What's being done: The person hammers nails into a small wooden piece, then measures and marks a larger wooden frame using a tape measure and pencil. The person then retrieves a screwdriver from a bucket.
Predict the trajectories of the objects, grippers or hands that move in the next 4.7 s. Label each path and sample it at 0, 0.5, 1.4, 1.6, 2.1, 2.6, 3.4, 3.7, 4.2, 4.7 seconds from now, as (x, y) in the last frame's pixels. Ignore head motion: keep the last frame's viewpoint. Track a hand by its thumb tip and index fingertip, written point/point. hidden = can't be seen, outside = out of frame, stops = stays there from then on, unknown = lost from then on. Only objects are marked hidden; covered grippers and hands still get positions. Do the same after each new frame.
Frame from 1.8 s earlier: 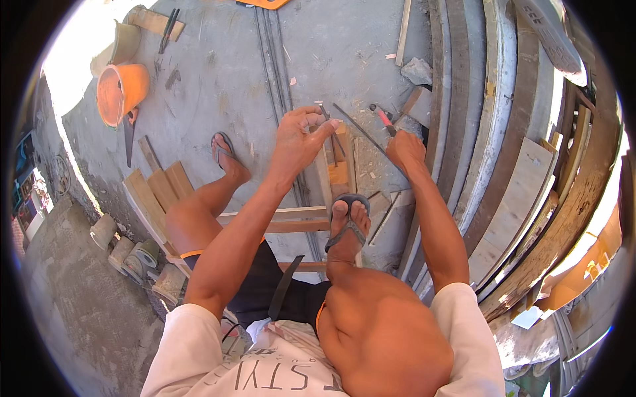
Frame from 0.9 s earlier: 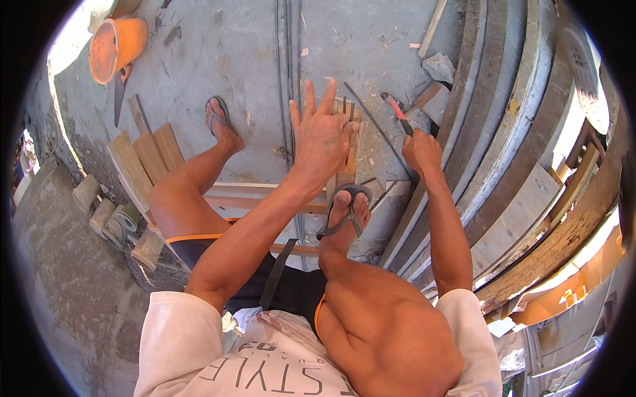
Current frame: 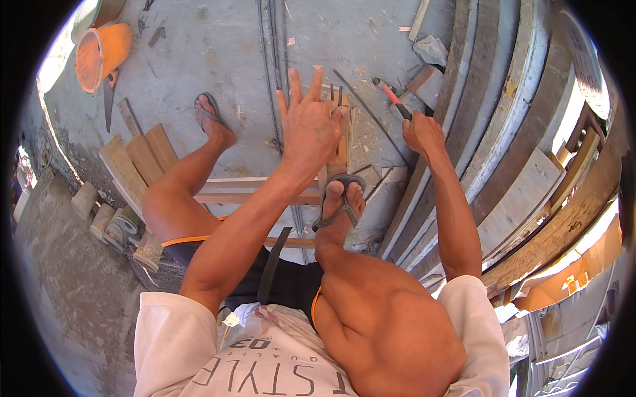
claw hammer with pink-red handle: (393, 97) (399, 98) (398, 77) (414, 19) (401, 60) (422, 67) (409, 108) (407, 100) (407, 114) (409, 111)
left hand: (343, 111)/(332, 116) (337, 110)/(325, 108) (339, 110)/(328, 106) (338, 111)/(329, 107) (340, 112)/(328, 109) (336, 111)/(326, 108) (329, 143)/(327, 138) (337, 107)/(324, 85) (348, 96)/(340, 91) (336, 96)/(338, 105)
right hand: (406, 121)/(414, 122) (416, 123)/(422, 125) (449, 117)/(466, 133) (464, 79)/(478, 105) (453, 100)/(473, 119) (443, 124)/(440, 132) (418, 154)/(413, 158) (418, 152)/(417, 158) (417, 160)/(414, 165) (419, 154)/(419, 164)

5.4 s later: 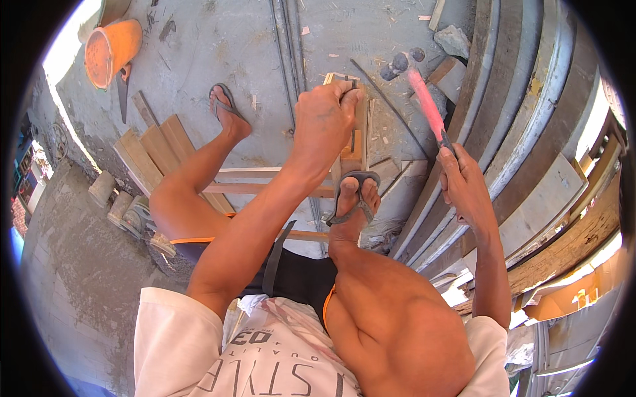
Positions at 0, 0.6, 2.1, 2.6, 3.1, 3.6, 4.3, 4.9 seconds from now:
claw hammer with pink-red handle: (425, 101) (472, 2) (435, 69) (415, 37) (415, 7) (403, 50) (387, 37) (378, 31)
left hand: (358, 96)/(352, 98) (359, 107)/(348, 118) (350, 112)/(325, 88) (367, 106)/(353, 101) (364, 106)/(355, 77) (360, 118)/(375, 115) (370, 123)/(369, 118) (374, 120)/(372, 114)
right hand: (444, 151)/(442, 163) (491, 63)/(503, 98) (474, 124)/(484, 158) (476, 79)/(497, 114) (478, 53)/(509, 92) (457, 98)/(491, 130) (451, 64)/(499, 103) (444, 17)/(484, 58)

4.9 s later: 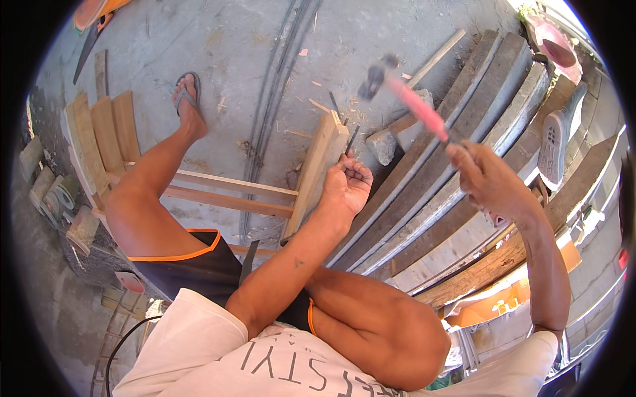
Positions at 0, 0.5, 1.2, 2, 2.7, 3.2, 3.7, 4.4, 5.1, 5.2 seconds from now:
claw hammer with pink-red handle: (417, 107) (421, 119) (419, 110) (454, 74) (431, 129) (408, 136) (415, 135) (516, 59) (506, 111) (413, 145)
left hand: (351, 156)/(349, 150) (284, 143)/(288, 147) (346, 161)/(341, 151) (346, 161)/(345, 161) (349, 152)/(319, 106) (348, 154)/(324, 117) (346, 152)/(324, 114) (346, 152)/(325, 114) (347, 152)/(330, 116) (347, 152)/(330, 116)
right hand: (471, 126)/(476, 151) (449, 157)/(454, 180) (458, 146)/(463, 169) (483, 124)/(481, 144) (444, 172)/(442, 196) (444, 164)/(452, 184) (460, 154)/(466, 179) (513, 102)/(502, 123) (484, 122)/(478, 146) (454, 156)/(461, 181)

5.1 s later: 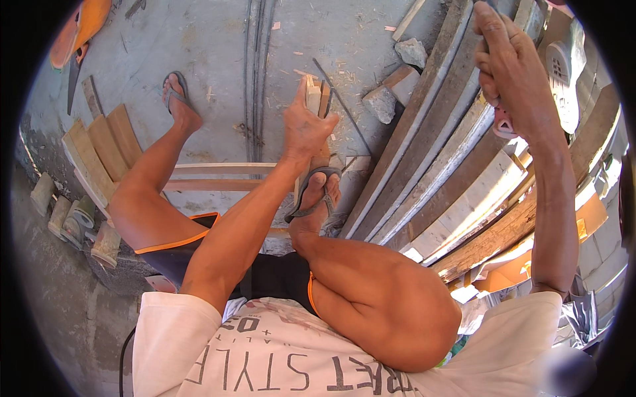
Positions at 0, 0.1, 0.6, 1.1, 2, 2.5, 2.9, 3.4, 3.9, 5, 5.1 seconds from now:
claw hammer with pink-red handle: (490, 30) (391, 87) (449, 32) (426, 49) (421, 28) (407, 117) (411, 124) (398, 87) (451, 3) (297, 16) (286, 9)
left hand: (334, 113)/(311, 80) (334, 113)/(311, 80) (334, 115)/(309, 78) (330, 114)/(307, 78) (332, 118)/(305, 81) (320, 114)/(297, 93) (323, 117)/(309, 104) (326, 120)/(313, 97) (333, 121)/(314, 93) (253, 119)/(250, 87) (243, 102)/(241, 78)
right hand: (466, 46)/(468, 77) (440, 92)/(457, 122) (462, 58)/(468, 89) (445, 92)/(462, 123) (450, 77)/(462, 113) (418, 155)/(408, 177) (408, 161)/(395, 180) (429, 134)/(438, 154) (458, 71)/(467, 107) (342, 28)/(344, 18) (332, 25)/(329, 13)

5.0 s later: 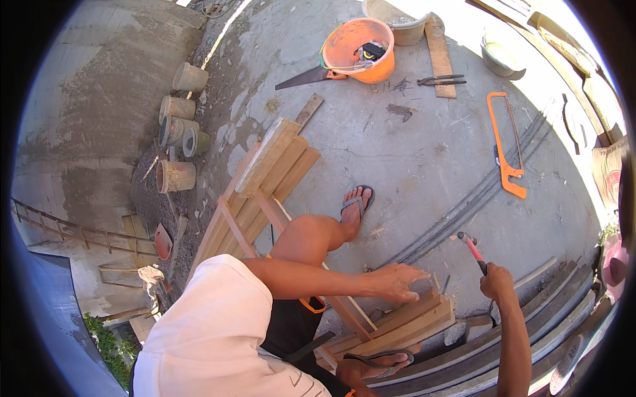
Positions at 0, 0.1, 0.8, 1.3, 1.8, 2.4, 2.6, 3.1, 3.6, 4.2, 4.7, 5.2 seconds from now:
left hand: (416, 301)/(427, 279) (418, 285)/(424, 266) (309, 205)/(308, 203) (241, 250)/(244, 262) (243, 279)/(254, 296) (257, 267)/(276, 282) (262, 256)/(282, 274) (259, 246)/(283, 263) (261, 246)/(284, 262) (261, 247)/(268, 267) (343, 237)/(320, 214) (384, 232)/(354, 219)
right hand: (487, 280)/(492, 273) (483, 272)/(488, 261) (439, 298)/(463, 274) (388, 182)/(425, 161) (408, 103)/(425, 103) (416, 205)/(436, 152) (419, 191)/(433, 139) (412, 178)/(417, 132) (429, 166)/(428, 123) (400, 200)/(420, 152) (387, 68)/(399, 62) (370, 61)/(374, 64)

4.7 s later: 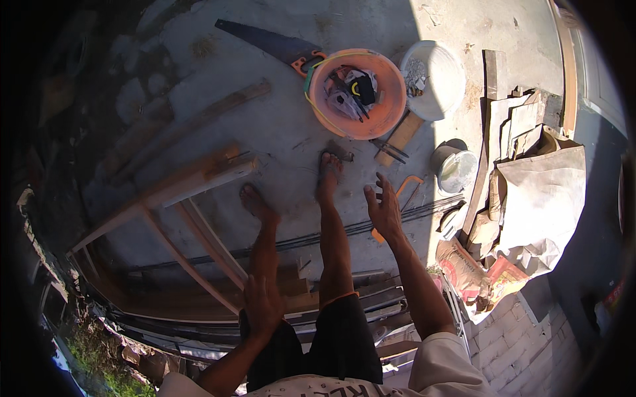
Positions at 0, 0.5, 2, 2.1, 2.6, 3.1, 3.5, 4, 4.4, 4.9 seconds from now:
black and yellow tape measure: (362, 89) (362, 82) (381, 88) (373, 111) (244, 286) (185, 262) (190, 252) (189, 255) (192, 259) (187, 263)
black pencil: (164, 203) (164, 203) (164, 203) (164, 203) (164, 203) (164, 203) (163, 205) (171, 198) (158, 260) (186, 258)
left hand: (283, 301)/(263, 279) (306, 300)/(285, 281) (311, 292)/(290, 277) (309, 280)/(290, 267) (229, 276)/(241, 273) (181, 252)/(183, 261) (186, 243)/(183, 254) (186, 243)/(181, 259) (189, 249)/(189, 259) (193, 259)/(183, 250)
right hand: (367, 189)/(380, 174) (352, 89)/(352, 88) (374, 93)/(386, 77) (364, 113)/(378, 99) (264, 295)/(250, 277) (166, 251)/(163, 242) (164, 204)/(162, 197) (173, 198)/(170, 195) (152, 257)/(153, 251) (175, 259)/(178, 251)

